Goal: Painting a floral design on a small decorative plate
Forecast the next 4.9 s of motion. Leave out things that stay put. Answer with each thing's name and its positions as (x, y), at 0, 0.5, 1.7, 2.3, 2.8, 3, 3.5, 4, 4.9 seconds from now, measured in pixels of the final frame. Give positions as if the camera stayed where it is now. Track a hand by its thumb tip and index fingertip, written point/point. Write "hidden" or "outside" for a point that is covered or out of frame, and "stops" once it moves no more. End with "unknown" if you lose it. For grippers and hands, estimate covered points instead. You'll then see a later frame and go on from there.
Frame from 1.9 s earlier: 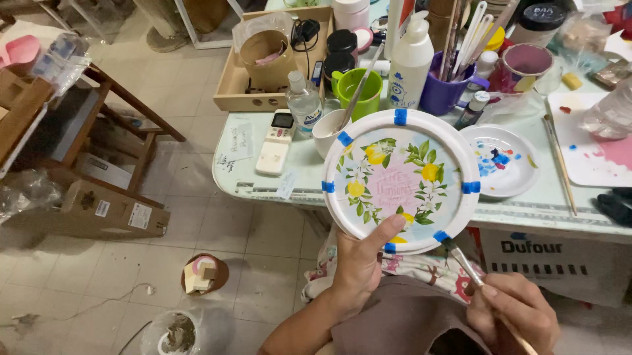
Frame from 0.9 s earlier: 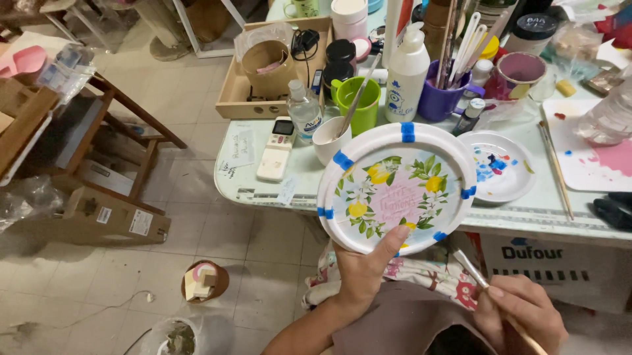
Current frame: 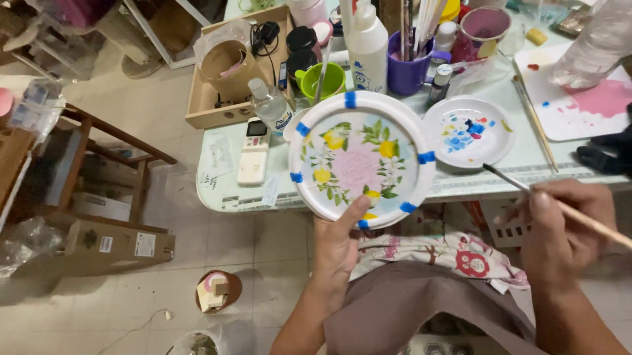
white plate with lemon design: (362, 161) (356, 157) (394, 185) (402, 185) (402, 187) (402, 184) (367, 162) (371, 164) (416, 189)
flat paintbrush with wooden handle: (563, 207) (559, 140) (480, 269) (484, 269) (488, 270) (487, 270) (503, 279) (480, 275) (553, 189)
left hand: (367, 201)/(333, 164) (362, 197)/(338, 166) (379, 219)/(361, 216) (385, 221)/(366, 220) (386, 222)/(369, 226) (385, 224)/(353, 216) (368, 204)/(334, 164) (366, 203)/(342, 164) (389, 230)/(379, 188)
right hand: (541, 196)/(546, 189) (522, 133)/(517, 132) (449, 256)/(460, 251) (444, 248)/(447, 242) (447, 249)/(447, 243) (445, 245)/(451, 242) (484, 273)/(484, 261) (458, 270)/(467, 262) (504, 211)/(511, 157)

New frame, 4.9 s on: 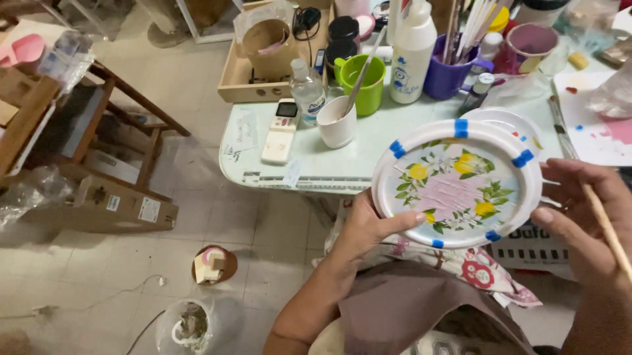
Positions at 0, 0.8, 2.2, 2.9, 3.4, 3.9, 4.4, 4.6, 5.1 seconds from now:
white plate with lemon design: (456, 183) (432, 156) (436, 167) (445, 173) stops
flat paintbrush with wooden handle: (594, 202) (518, 241) (517, 290) (490, 284) stops
left hand: (424, 218)/(416, 179) (422, 203)/(400, 168) (416, 211)/(401, 175) (422, 215)/(411, 182) (426, 218)/(416, 190) (426, 217)/(419, 192) (427, 217)/(421, 195) (426, 215)/(417, 186) (426, 216)/(418, 188)
right hand: (539, 218)/(556, 166) (467, 212)/(494, 190) (479, 265)/(482, 252) (462, 244)/(454, 252) (458, 247)/(461, 246) (457, 246)/(460, 245) (462, 244)/(455, 248) (460, 247)/(460, 247) (458, 243)/(460, 243)

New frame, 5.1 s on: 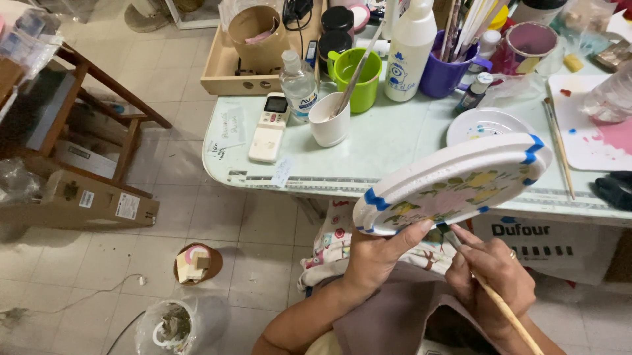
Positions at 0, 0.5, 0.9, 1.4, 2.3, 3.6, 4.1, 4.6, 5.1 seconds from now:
white plate with lemon design: (451, 184) (418, 160) (416, 160) stops
flat paintbrush with wooden handle: (492, 293) (484, 298) (480, 296) (479, 297) (484, 299) (481, 300) (476, 300) stops
left hand: (429, 226)/(421, 195) (412, 210)/(394, 167) (412, 208)/(393, 169) (411, 208)/(394, 168) (407, 206)/(390, 166) (411, 208)/(396, 170) (409, 207)/(390, 168) stops
right hand: (458, 252)/(461, 252) (455, 263)/(463, 261) (455, 255)/(458, 264) (452, 261)/(459, 261) (457, 264)/(458, 266) (455, 264)/(464, 279) (446, 264)/(450, 259) (453, 259)/(447, 256) (447, 261)/(451, 257)

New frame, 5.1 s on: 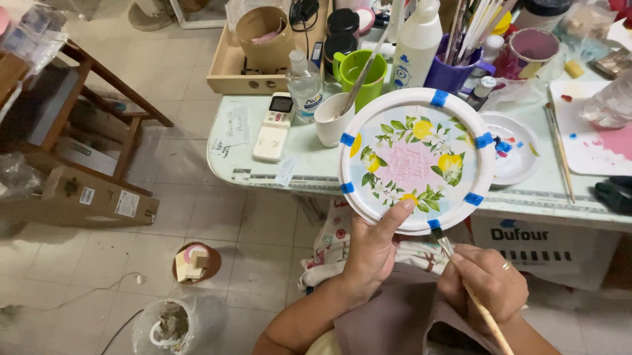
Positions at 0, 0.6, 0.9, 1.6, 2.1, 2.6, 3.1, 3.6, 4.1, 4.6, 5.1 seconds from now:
white plate with lemon design: (417, 161) (418, 162) (419, 160) (424, 161) (418, 160) (218, 149) (228, 167) (152, 221) (131, 233) (215, 166) (219, 173)
flat paintbrush with wooden handle: (476, 299) (476, 301) (480, 302) (478, 300) (479, 306) (469, 310) (472, 286) (445, 147) (418, 125) (445, 121) (394, 93)
left hand: (413, 204)/(392, 166) (412, 205)/(392, 165) (413, 203)/(393, 164) (417, 205)/(398, 165) (413, 201)/(393, 163) (261, 206)/(216, 175) (258, 223)/(255, 201) (217, 217)/(216, 220) (210, 217)/(206, 222) (238, 188)/(249, 174) (253, 198)/(240, 193)
right hand: (449, 261)/(453, 256) (447, 264)/(453, 256) (456, 258)/(462, 264) (451, 260)/(460, 261) (452, 265)/(460, 264) (429, 275)/(422, 274) (432, 251)/(435, 243) (429, 125)/(419, 113) (402, 106)/(398, 94) (422, 110)/(423, 104) (371, 96)/(372, 89)

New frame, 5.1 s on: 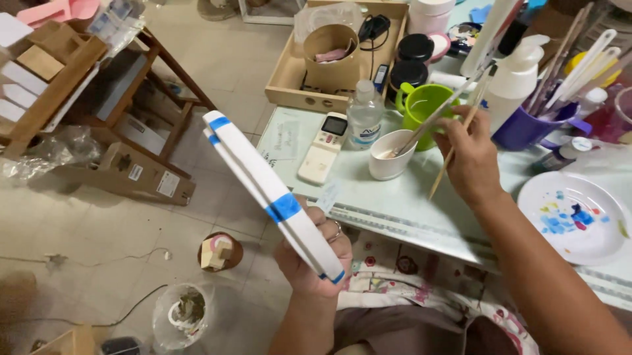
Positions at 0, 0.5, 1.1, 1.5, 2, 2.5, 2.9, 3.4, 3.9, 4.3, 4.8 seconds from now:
white plate with lemon design: (275, 198) (280, 188) (331, 149) (336, 142) (341, 139) (338, 150) (321, 144) (398, 158) (399, 167) (406, 168) (415, 170)
flat paintbrush with wooden handle: (463, 133) (466, 151) (538, 205) (565, 157) (541, 147) (556, 177) (610, 213) outside outside outside outside
green plastic mug: (428, 114) (438, 127) (462, 145) stops
left hand: (303, 230)/(291, 221) (299, 232)/(302, 227) (328, 198)/(322, 164) (339, 184)/(317, 154) (346, 179)/(330, 146) (341, 193)/(323, 163) (331, 186)/(303, 156) (396, 194)/(375, 158) (402, 195)/(374, 159) (406, 199)/(379, 159) (412, 199)/(386, 161)
right hand: (436, 132)/(439, 125) (446, 141)/(449, 136) (524, 177)/(529, 150) (545, 143)/(547, 150) (491, 133)/(490, 134) (525, 152)/(524, 153) (602, 237)/(614, 240) outside (628, 226)/(628, 227) outside outside

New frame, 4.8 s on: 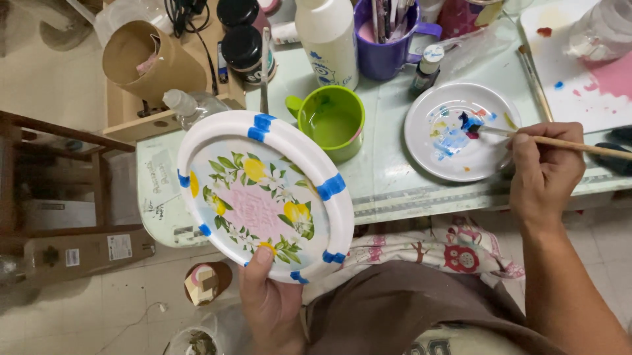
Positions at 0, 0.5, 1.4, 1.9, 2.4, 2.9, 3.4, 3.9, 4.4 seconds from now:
white plate with lemon design: (266, 197) (267, 196) (303, 208) (325, 221) (350, 238) (356, 247) stops
flat paintbrush with wooden handle: (558, 143) (579, 146) (546, 131) (542, 308) outside outside outside outside outside
left hand: (263, 249)/(237, 194) (272, 251)/(242, 207) (311, 280)/(279, 204) (316, 284)/(315, 219) (334, 297)/(349, 249) (340, 304)/(350, 251) stops
right hand: (527, 133)/(531, 134) (519, 132)/(521, 133) (540, 124)/(532, 135) (513, 301)/(521, 286) outside outside outside outside outside

